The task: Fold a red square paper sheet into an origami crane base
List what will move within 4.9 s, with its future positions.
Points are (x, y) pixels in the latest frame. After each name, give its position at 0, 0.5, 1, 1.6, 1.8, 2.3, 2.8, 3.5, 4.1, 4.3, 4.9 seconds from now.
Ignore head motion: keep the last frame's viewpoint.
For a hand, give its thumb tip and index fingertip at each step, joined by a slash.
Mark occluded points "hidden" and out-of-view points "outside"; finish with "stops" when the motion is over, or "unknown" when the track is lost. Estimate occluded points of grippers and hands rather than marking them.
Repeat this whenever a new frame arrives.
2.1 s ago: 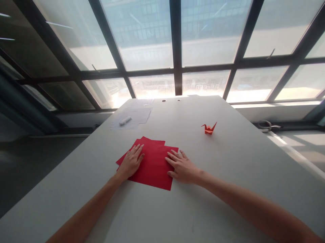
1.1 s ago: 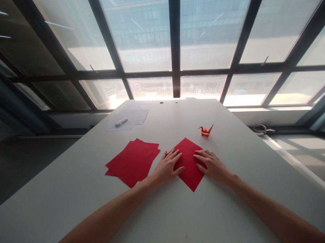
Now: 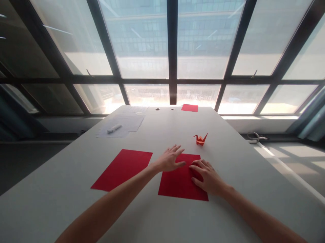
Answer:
red square paper sheet: (183, 176) (183, 174) (183, 172) (184, 172) (184, 172) (185, 169) (186, 167) (183, 190) (181, 191) (183, 189) (187, 195)
left hand: (184, 161)/(185, 147) (183, 179)/(185, 161) (177, 184)/(178, 159) unknown
right hand: (193, 177)/(188, 168) (193, 176)/(186, 165) (193, 179)/(189, 160) (193, 179)/(190, 160) (193, 179)/(190, 160) (197, 170)/(194, 165) (200, 161)/(200, 149) (190, 172)/(188, 159) (189, 173)/(188, 157) (191, 170)/(190, 155) (191, 168)/(190, 172)

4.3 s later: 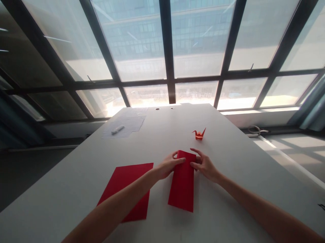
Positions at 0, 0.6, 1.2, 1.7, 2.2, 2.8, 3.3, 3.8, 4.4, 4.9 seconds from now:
red square paper sheet: (183, 180) (188, 185) (191, 188) (191, 189) (191, 189) (192, 181) (193, 180) (194, 179) stops
left hand: (185, 158)/(184, 151) (185, 156)/(183, 153) (187, 158)/(184, 154) (187, 159)/(184, 155) (187, 159)/(184, 155) (186, 156)/(189, 158) (182, 153)/(187, 156) (181, 152)/(186, 155) (180, 151)/(186, 157) (184, 154)/(189, 159)
right hand: (190, 163)/(189, 149) (190, 160)/(190, 165) (192, 161)/(191, 166) (192, 162)/(191, 167) (192, 161)/(191, 168) (195, 156)/(195, 164) (195, 156)/(194, 162) (195, 156)/(193, 161) (195, 156)/(193, 160) (196, 154)/(193, 157)

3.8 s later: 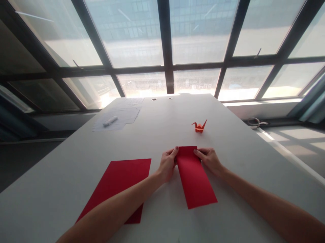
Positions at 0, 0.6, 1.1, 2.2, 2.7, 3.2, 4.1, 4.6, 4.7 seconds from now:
red square paper sheet: (194, 175) (194, 175) (194, 173) (195, 164) (196, 160) (197, 156) (195, 156) (188, 157) (186, 154)
left hand: (179, 147)/(184, 150) (178, 146)/(185, 152) (183, 148)/(188, 154) (187, 153)/(192, 157) (190, 157)/(193, 160) (192, 159)/(195, 162) (192, 161)/(196, 158) (187, 155)/(189, 154) (184, 152)/(187, 151)
right hand: (195, 150)/(192, 156) (195, 151)/(192, 155) (196, 149)/(192, 151) (200, 143)/(197, 146) (203, 140)/(199, 143) (206, 137)/(204, 141) (206, 137)/(203, 140) (205, 140)/(192, 143) (198, 146)/(188, 149)

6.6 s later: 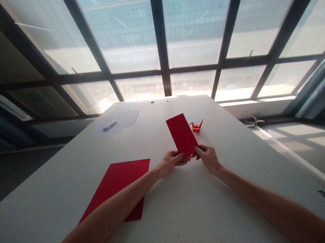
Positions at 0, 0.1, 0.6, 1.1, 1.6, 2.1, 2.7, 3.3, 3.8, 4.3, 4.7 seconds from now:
red square paper sheet: (182, 136) (183, 136) (180, 145) (186, 162) (180, 156) (185, 149) (183, 149) (182, 149) (183, 149) (181, 149) (192, 152)
left hand: (186, 153)/(190, 152) (186, 153)/(190, 153) (173, 144)/(175, 154) (185, 163)/(189, 152) (184, 162)/(187, 149) (190, 169)/(188, 152) (188, 167)/(185, 150) (188, 168)/(187, 151) (175, 157)/(166, 146) (184, 167)/(186, 152) (178, 154)/(180, 144)
right hand: (193, 146)/(192, 148) (193, 146)/(192, 148) (192, 150)/(190, 153) (199, 155)/(201, 158) (185, 166)/(180, 153) (190, 158)/(185, 146) (193, 165)/(190, 152) (185, 165)/(184, 152) (189, 162)/(185, 151) (190, 162)/(184, 152) (187, 162)/(190, 162)

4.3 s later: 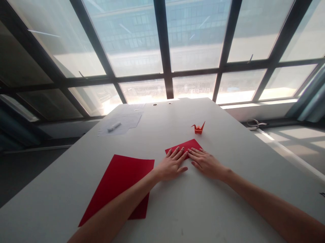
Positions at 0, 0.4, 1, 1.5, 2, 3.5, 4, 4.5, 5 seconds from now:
red square paper sheet: (184, 150) (194, 154) (195, 154) (185, 162) (181, 159) (188, 153) (191, 150) (189, 178) (184, 155)
left hand: (187, 168)/(188, 153) (180, 155)/(182, 146) (178, 153)/(179, 146) (184, 160)/(186, 155) (190, 169)/(183, 148) (175, 146)/(178, 143) (174, 146)/(179, 145) (184, 161)/(187, 161) (186, 155)/(186, 149)
right hand: (192, 162)/(187, 153) (189, 163)/(193, 163) (189, 165)/(188, 162) (199, 151)/(193, 147) (194, 156)/(189, 151) (201, 148)/(199, 146) (203, 143)/(202, 142) (195, 152)/(193, 152) (194, 148)/(188, 152)

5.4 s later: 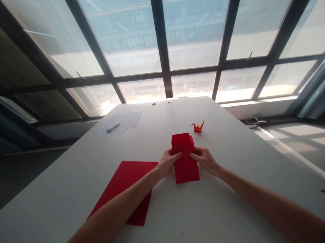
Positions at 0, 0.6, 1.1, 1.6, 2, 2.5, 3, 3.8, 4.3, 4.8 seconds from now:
red square paper sheet: (185, 158) (184, 163) (184, 164) (187, 170) (188, 171) (188, 172) (189, 172) (191, 161) (189, 160) (184, 154)
left hand: (184, 152)/(184, 149) (177, 146)/(178, 144) (177, 147)/(178, 144) (182, 151)/(182, 148) (183, 151)/(183, 148) (183, 151)/(183, 149) (174, 144)/(180, 149) (184, 152)/(189, 155) (186, 155)/(189, 155) (182, 151)/(184, 148)
right hand: (189, 153)/(186, 152) (188, 156)/(185, 155) (188, 156)/(184, 155) (190, 152)/(186, 154) (191, 150)/(188, 155) (191, 151)/(189, 157) (191, 151)/(189, 158) (196, 145)/(192, 150) (197, 142)/(191, 146) (192, 151)/(188, 153)

